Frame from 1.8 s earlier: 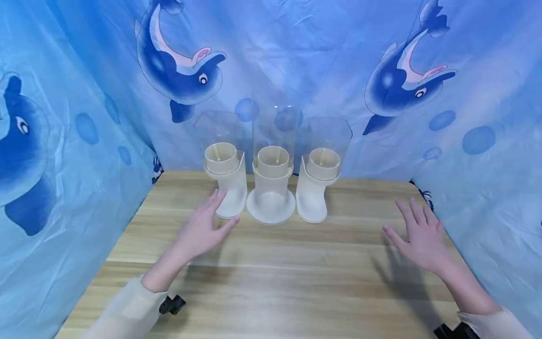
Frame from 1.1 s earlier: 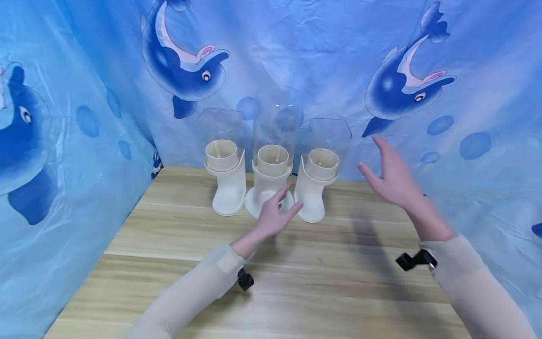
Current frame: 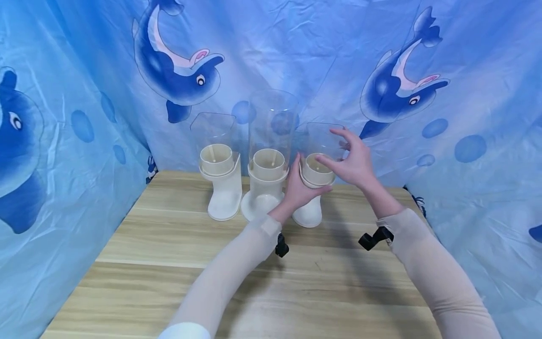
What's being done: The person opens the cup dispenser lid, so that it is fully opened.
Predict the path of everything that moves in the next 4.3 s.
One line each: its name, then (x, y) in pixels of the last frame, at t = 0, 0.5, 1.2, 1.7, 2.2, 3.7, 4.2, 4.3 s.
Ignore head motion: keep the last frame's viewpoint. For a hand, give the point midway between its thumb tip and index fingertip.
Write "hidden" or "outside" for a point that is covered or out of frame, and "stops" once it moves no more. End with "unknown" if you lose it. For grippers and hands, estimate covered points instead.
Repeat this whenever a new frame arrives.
cream cup dispenser base with narrow foot: (313, 189) (318, 192) (324, 206) (326, 215) (319, 227) (300, 249) stops
short clear angular dispenser lid: (323, 150) (329, 152) (338, 161) (343, 170) (337, 183) (310, 204) stops
left hand: (310, 169) (316, 171) (320, 183) (318, 195) (308, 208) (283, 231) (289, 227) (291, 224)
right hand: (320, 142) (328, 145) (336, 153) (341, 166) (337, 183) (315, 209) (320, 206) (323, 204)

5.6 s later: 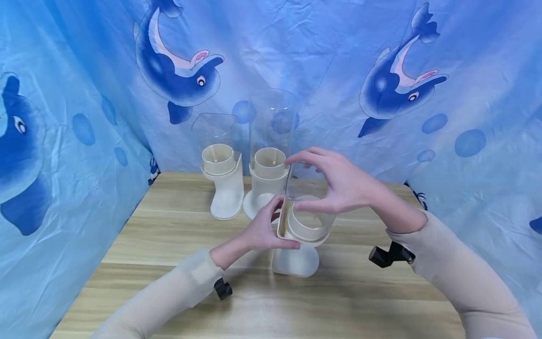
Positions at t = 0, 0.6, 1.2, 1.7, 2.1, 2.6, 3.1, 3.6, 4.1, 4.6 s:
short clear angular dispenser lid: (311, 196) (308, 198) (307, 199) (306, 198) (309, 193) (354, 171) (365, 167) (367, 172) (358, 177) (356, 185)
left hand: (293, 223) (292, 228) (291, 228) (290, 229) (290, 228) (291, 225) (300, 216) (307, 215) stops
right hand: (285, 188) (282, 200) (283, 201) (280, 201) (283, 191) (333, 151) (353, 140) (355, 146) (349, 155) (351, 162)

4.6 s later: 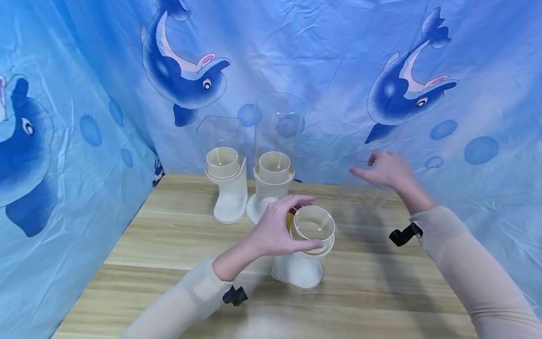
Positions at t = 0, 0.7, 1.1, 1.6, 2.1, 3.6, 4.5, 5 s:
cream cup dispenser base with narrow foot: (306, 248) (306, 248) (306, 249) (307, 250) (308, 251) (309, 241) (322, 207) (327, 198)
short clear angular dispenser lid: (362, 191) (362, 201) (361, 204) stops
left hand: (314, 223) (314, 224) (314, 227) (313, 227) (316, 227) (315, 217) (333, 181) (339, 170)
right hand: (357, 167) (357, 177) (355, 180) (353, 182) (355, 180) (364, 184) stops

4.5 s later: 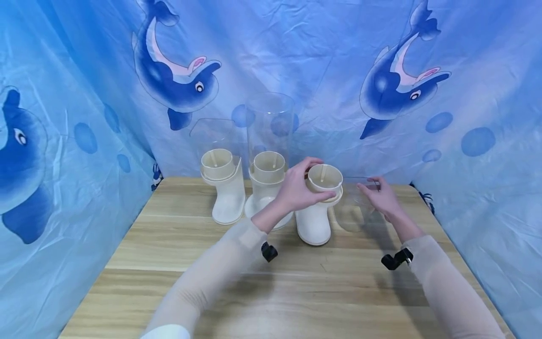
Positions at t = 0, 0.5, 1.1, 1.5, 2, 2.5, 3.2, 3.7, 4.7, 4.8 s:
cream cup dispenser base with narrow foot: (318, 204) (324, 195) stops
left hand: (326, 178) (333, 167) (332, 167) (332, 166) (327, 153) (259, 142) (257, 155) (258, 161) stops
right hand: (360, 181) (361, 181) (360, 181) (360, 181) (360, 181) (360, 181) (360, 181) (361, 176) (280, 115) (278, 116)

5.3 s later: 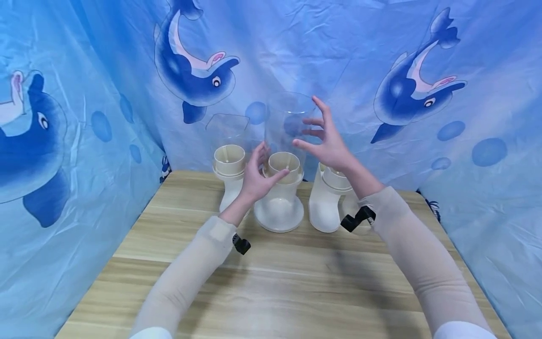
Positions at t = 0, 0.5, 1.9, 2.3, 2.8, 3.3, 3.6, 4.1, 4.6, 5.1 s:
cream cup dispenser base with round foot: (281, 192) (287, 202) (305, 246) (306, 247) (306, 247) (305, 245) stops
tall clear cylindrical dispenser lid: (289, 133) (298, 136) (321, 184) stops
left hand: (271, 155) (274, 163) (288, 211) (286, 209) (290, 206) (292, 209) (291, 212) (289, 212) (293, 213) (298, 218)
right hand: (299, 117) (311, 123) (343, 177) (344, 178) (332, 186) (334, 191) (340, 193) (338, 197) (336, 200) (337, 202)

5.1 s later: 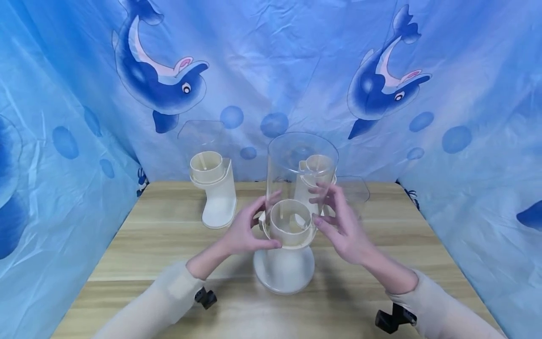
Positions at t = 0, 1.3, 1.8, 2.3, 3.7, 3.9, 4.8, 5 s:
tall clear cylindrical dispenser lid: (299, 185) (297, 185) (297, 185) (296, 185) (295, 180) (299, 178) (368, 142) (383, 145)
right hand: (312, 203) (310, 205) (305, 203) (305, 184) (296, 175) (300, 171) (374, 130) (391, 126)

